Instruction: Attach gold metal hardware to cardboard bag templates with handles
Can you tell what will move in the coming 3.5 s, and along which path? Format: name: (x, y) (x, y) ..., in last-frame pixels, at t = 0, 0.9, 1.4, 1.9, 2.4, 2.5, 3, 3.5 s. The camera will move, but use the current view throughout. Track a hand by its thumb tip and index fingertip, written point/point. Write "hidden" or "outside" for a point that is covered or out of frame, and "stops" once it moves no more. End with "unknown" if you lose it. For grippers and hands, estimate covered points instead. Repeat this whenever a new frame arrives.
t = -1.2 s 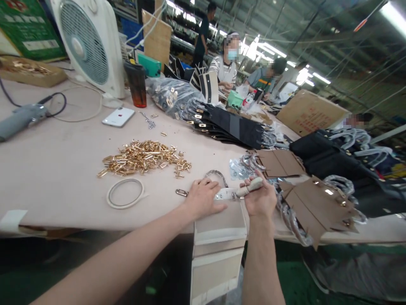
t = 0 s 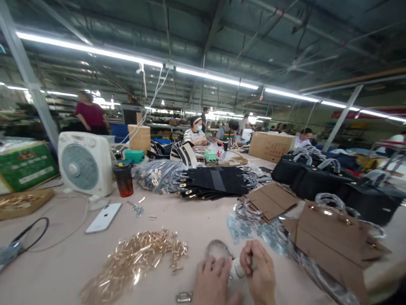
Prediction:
small hand tool with white wrapped handle: (240, 268) (239, 270) (257, 274) (240, 274) (234, 268) (235, 268) (233, 268) (271, 263)
left hand: (238, 294)/(232, 262) (245, 293)/(234, 257) (233, 280)/(232, 262) (233, 269)/(231, 275) (231, 265)/(230, 275) stops
right hand: (252, 244)/(247, 258) (247, 245)/(244, 262) (266, 249)/(264, 266) (246, 249)/(244, 268) (238, 249)/(238, 267) (237, 247)/(237, 267) (236, 242)/(237, 263) (269, 233)/(269, 246)

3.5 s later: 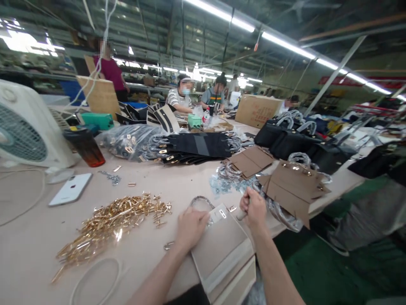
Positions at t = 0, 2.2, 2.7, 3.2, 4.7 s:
left hand: (207, 216)/(210, 223) outside unknown
right hand: (245, 188)/(244, 198) outside outside outside outside/(241, 293)

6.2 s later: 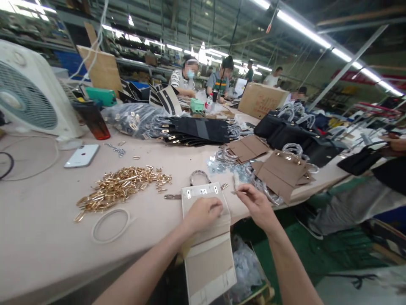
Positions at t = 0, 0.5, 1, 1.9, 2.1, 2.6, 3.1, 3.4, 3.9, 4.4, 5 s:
strip of tape with tan backing: (185, 249) (189, 256) (189, 254) (197, 246) (195, 249) (196, 246) (194, 250) (194, 252) (179, 261) (176, 261) (176, 264)
left hand: (220, 209)/(222, 216) (220, 215)/(222, 218) (220, 214)/(223, 218) (222, 216)/(225, 220) (223, 217)/(226, 220) (220, 206)/(222, 202) (216, 212)/(221, 195) (220, 213)/(224, 204) (218, 217)/(220, 223) (212, 219)/(216, 210) (212, 221)/(216, 216)
right hand: (237, 195)/(236, 195) (217, 188)/(216, 189) (215, 188)/(215, 189) (215, 195)/(212, 183) (215, 192)/(212, 185) (216, 192)/(215, 181) (221, 212)/(218, 208) (222, 210)/(219, 211) (224, 221)/(226, 206) (217, 222)/(215, 221) (215, 225)/(213, 224)

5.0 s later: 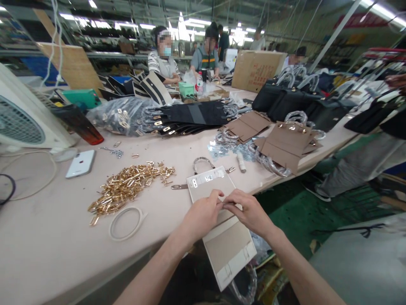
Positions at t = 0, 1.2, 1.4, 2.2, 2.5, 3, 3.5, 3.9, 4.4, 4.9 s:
strip of tape with tan backing: (193, 247) (190, 247) (190, 245) (186, 254) (196, 245) (195, 242) (195, 239) (195, 237) (191, 242) (191, 241)
left hand: (221, 203)/(224, 198) (219, 202)/(223, 212) (217, 200)/(220, 208) (208, 199)/(211, 203) (209, 202)/(211, 204) (209, 202)/(211, 204) (211, 201)/(214, 201) (209, 196)/(211, 191) (204, 200)/(203, 182) (211, 201)/(215, 201)
right hand: (225, 206)/(222, 206) (222, 203)/(222, 206) (220, 201)/(221, 204) (224, 179)/(223, 179) (208, 176)/(208, 178) (206, 176)/(205, 178) (204, 178)/(202, 173) (205, 169)/(203, 170) (210, 196)/(206, 189) (212, 200)/(210, 202)

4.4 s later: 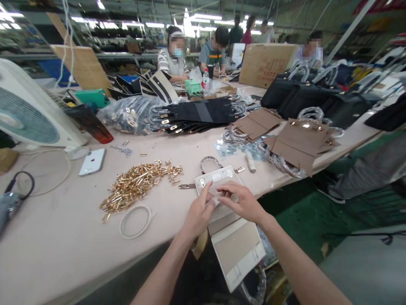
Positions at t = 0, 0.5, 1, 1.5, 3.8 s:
strip of tape with tan backing: (200, 244) (202, 243) (201, 240) (198, 245) (187, 227)
left hand: (214, 201)/(212, 182) (221, 203)/(225, 203) (220, 204)/(223, 208) (220, 211)/(224, 214) (180, 215)/(181, 208)
right hand: (221, 197)/(216, 190) (222, 202)/(220, 203) (221, 203)/(221, 205) (219, 180)/(218, 180) (193, 239)/(183, 232)

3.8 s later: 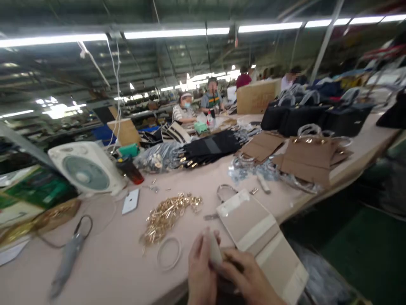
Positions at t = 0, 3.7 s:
brown and cream bag template with handles: (261, 242) (248, 226)
left hand: (207, 239)/(207, 235) (257, 232)/(248, 211)
right hand: (220, 260)/(211, 257) (247, 242)/(240, 221)

